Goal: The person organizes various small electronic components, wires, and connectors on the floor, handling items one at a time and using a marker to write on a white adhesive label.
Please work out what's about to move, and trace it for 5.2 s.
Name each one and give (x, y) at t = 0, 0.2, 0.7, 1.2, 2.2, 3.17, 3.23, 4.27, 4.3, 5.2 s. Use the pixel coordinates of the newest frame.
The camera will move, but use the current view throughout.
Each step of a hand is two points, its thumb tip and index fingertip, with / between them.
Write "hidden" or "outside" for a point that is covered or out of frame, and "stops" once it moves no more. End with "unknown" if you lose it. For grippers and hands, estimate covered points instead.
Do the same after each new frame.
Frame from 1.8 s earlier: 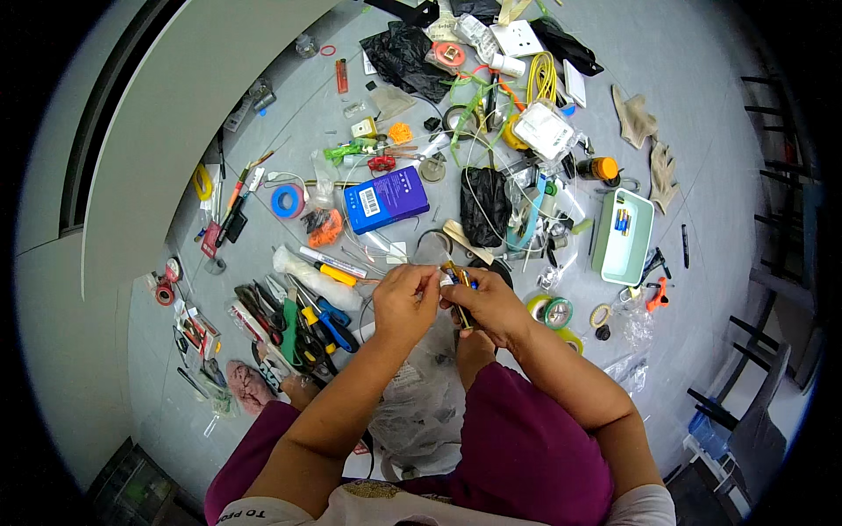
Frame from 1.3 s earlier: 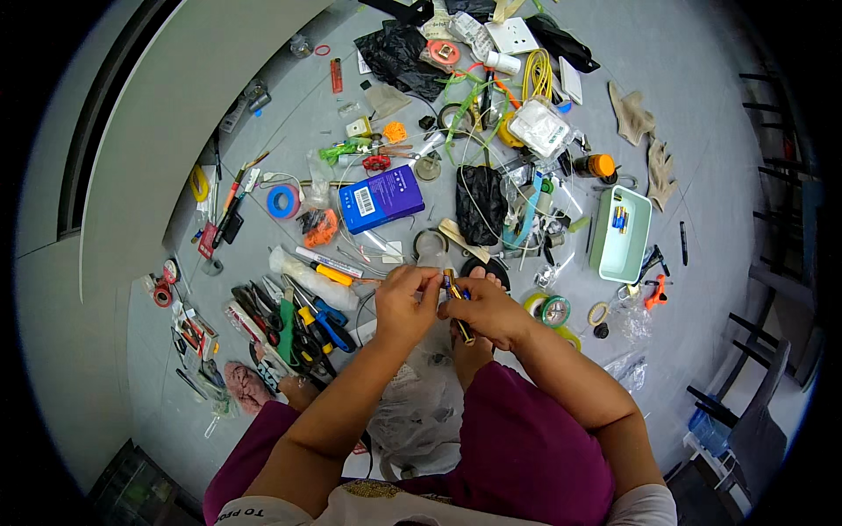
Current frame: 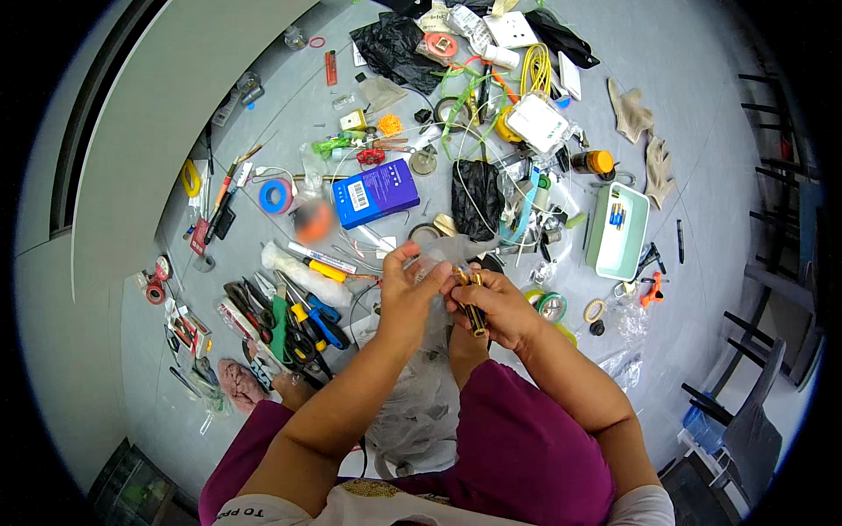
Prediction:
small clear zip bag: (450, 254) (463, 239) (450, 253) (440, 246) (426, 273) (431, 247) (428, 244) (444, 262) (446, 261) (452, 255)
bunch of blue and gold batteries: (471, 297) (471, 299) (465, 296) (469, 289) (476, 296) (467, 311) (466, 311) (473, 264) (471, 265) (452, 265)
left hand: (439, 265)/(443, 267) (443, 262)/(461, 263) (455, 271)/(462, 271) (442, 261)/(454, 262) (455, 296)/(446, 303) (455, 268)/(460, 254) (451, 268)/(457, 255) (455, 253)/(467, 243) (454, 253)/(465, 242) (434, 252)/(459, 248)
right hand: (457, 287)/(447, 289) (457, 288)/(445, 292) (445, 292)/(448, 280) (458, 276)/(454, 277) (459, 282)/(457, 280) (447, 289)/(448, 292) (449, 289)/(448, 297) (491, 237)/(493, 248) (486, 242)/(489, 250) (470, 278)/(478, 272)

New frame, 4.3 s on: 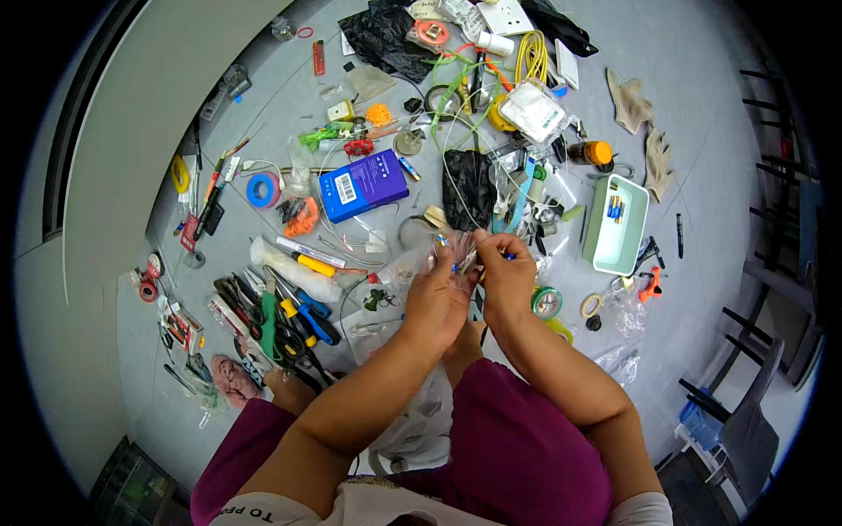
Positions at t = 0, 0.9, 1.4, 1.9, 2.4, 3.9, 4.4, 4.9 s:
small clear zip bag: (437, 255) (444, 249) (439, 252) (420, 260) (427, 274) (434, 263) stops
bunch of blue and gold batteries: (463, 259) (444, 259) (436, 257) (413, 235) (415, 233) (494, 291) (493, 292) (499, 290)
left hand: (445, 247)/(457, 235) (425, 246)/(450, 242) (440, 267)/(447, 247) (410, 271)/(415, 257) (416, 230)/(436, 249) (444, 266)/(454, 254) (446, 272)/(446, 258) (447, 270)/(448, 259)
right hand: (479, 235)/(481, 244) (462, 273)/(471, 266) (453, 290)/(458, 282) (439, 300)/(445, 291) (454, 308)/(456, 301) (478, 301)/(489, 271) (478, 301)/(489, 272) (487, 298)/(497, 272)

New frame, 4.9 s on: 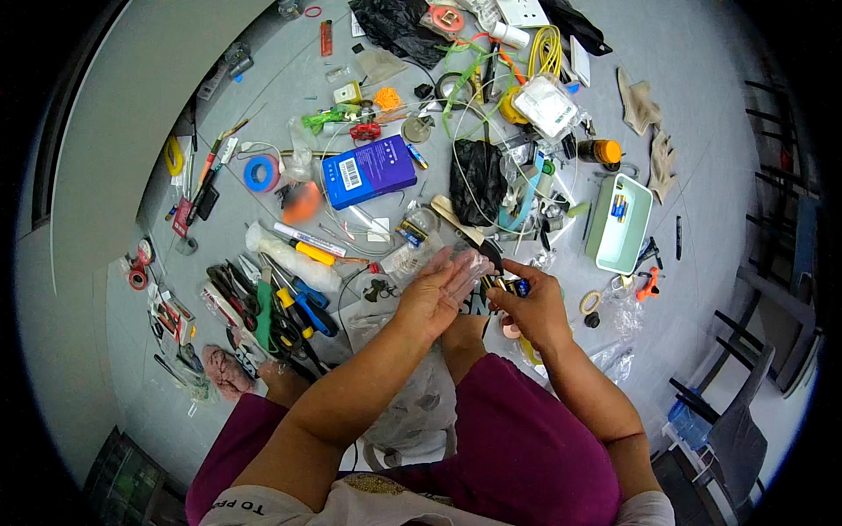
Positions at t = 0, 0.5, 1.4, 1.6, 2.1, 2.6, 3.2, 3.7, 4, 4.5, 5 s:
small clear zip bag: (441, 256) (438, 252) (442, 251) (439, 248) (440, 259) (447, 273) (449, 274) (458, 276) (452, 277) (452, 280) (418, 265)
bunch of blue and gold batteries: (505, 284) (492, 284) (461, 259) (433, 231) (425, 236) (409, 245) (416, 246) (433, 253) (414, 250) (422, 258) (382, 239)
left hand: (451, 262)/(452, 250) (450, 258)/(453, 256) (449, 265)/(464, 257) (444, 260)/(459, 250) (432, 263)/(462, 257) (390, 227)/(413, 221) (390, 240)/(406, 227) (422, 249)/(422, 236) (420, 250)/(418, 232) (411, 240)/(423, 240) (366, 231)/(381, 225)
right hand: (493, 292)/(503, 265) (478, 291)/(483, 271) (476, 272)/(477, 281) (472, 266)/(472, 281) (467, 268)/(468, 282) (479, 299)/(488, 312) (486, 289)/(490, 301) (483, 294)/(488, 300) (485, 295)/(489, 303) (486, 292)/(490, 301) (444, 275)/(449, 289)

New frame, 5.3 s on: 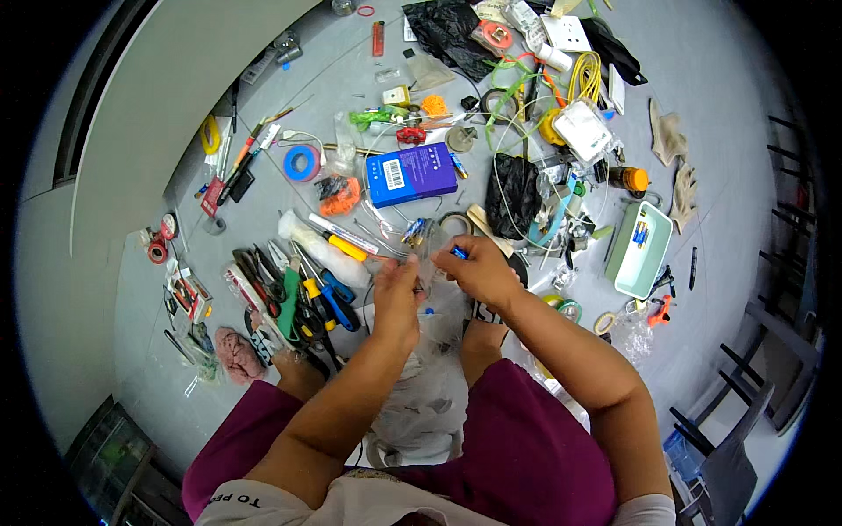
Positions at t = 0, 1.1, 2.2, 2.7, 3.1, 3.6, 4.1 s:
small clear zip bag: (425, 252) (411, 229) (451, 241) stops
left hand: (412, 257)/(407, 249) (424, 236)/(423, 236) (461, 261)/(459, 256) (453, 267)/(451, 262) (445, 268)/(443, 262) (436, 261)/(433, 257) (445, 259)/(442, 255)
right hand: (436, 256)/(440, 265) (463, 184)/(468, 187) (480, 265)/(476, 291) (454, 249)/(460, 279) (460, 249)/(465, 269) (485, 244)/(476, 241) (470, 241)/(474, 221)

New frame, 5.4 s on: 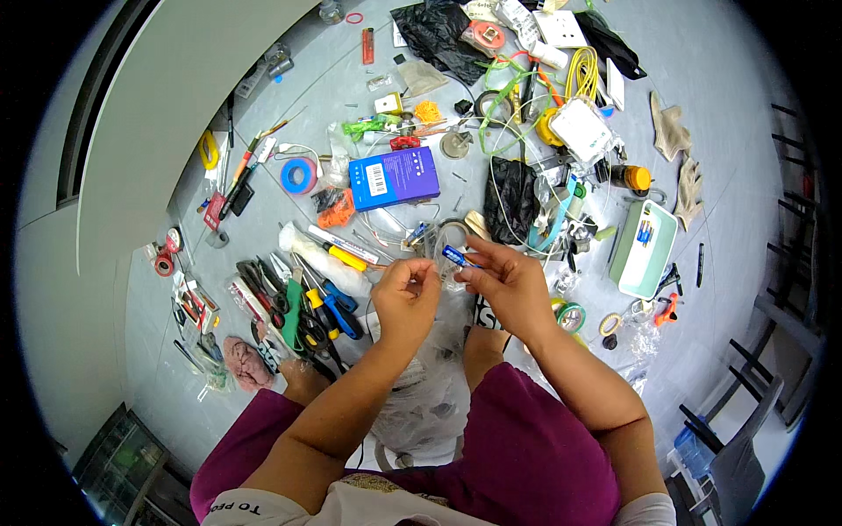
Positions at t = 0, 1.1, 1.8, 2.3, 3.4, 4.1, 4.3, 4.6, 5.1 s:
small clear zip bag: (441, 254) (452, 258) (488, 252) (472, 252) (472, 255) (460, 263) (457, 267) (462, 263) (456, 258)
bunch of blue and gold batteries: (417, 237) (446, 240) (453, 234) (452, 242) (448, 243) (448, 247) (439, 248) (440, 243) (454, 238)
left hand: (434, 270)/(430, 265) (427, 266)/(414, 236) (423, 227)/(453, 222) (460, 256)/(454, 233) (450, 242)/(444, 227) (456, 259)/(444, 234) (454, 259)/(444, 238) (453, 256)/(438, 239) (457, 259)/(460, 245)
right hand: (463, 272)/(466, 245) (465, 268)/(451, 254) (509, 245)/(499, 242) (480, 258)/(471, 245) (481, 271)/(474, 249) (467, 277)/(473, 282) (466, 288)/(464, 287) (475, 273)/(473, 270) (464, 286)/(465, 281)

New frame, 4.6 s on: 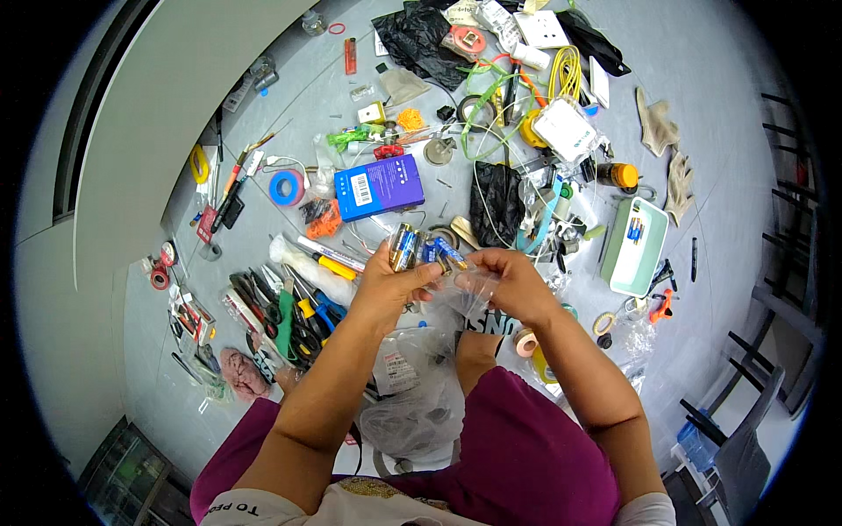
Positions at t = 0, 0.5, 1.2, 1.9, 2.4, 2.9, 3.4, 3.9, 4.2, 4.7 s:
small clear zip bag: (447, 270) (442, 264) (438, 274) (439, 295) (426, 267) (447, 267) (447, 261) (435, 242) (440, 222) (428, 221)
bunch of blue and gold batteries: (425, 250) (439, 244) (440, 245) (458, 283) (448, 271) (460, 285) (451, 267) (441, 238) (436, 221) (432, 211)
left hand: (438, 262)/(423, 246) (443, 265)/(446, 251) (435, 278)/(439, 271) (428, 271)/(442, 265) (439, 262)/(441, 244) (452, 271)/(443, 249) (433, 252)/(446, 246) (419, 237)/(426, 221) (328, 140)/(326, 128) (351, 142)/(346, 133)
right hand: (461, 279)/(460, 276) (452, 292)/(452, 287) (456, 278)/(435, 255) (466, 275)/(460, 255) (462, 267)/(456, 247) (464, 262)/(464, 239) (466, 253)/(456, 243) (450, 238)/(449, 231) (456, 231)/(460, 227) (441, 239)/(445, 233)

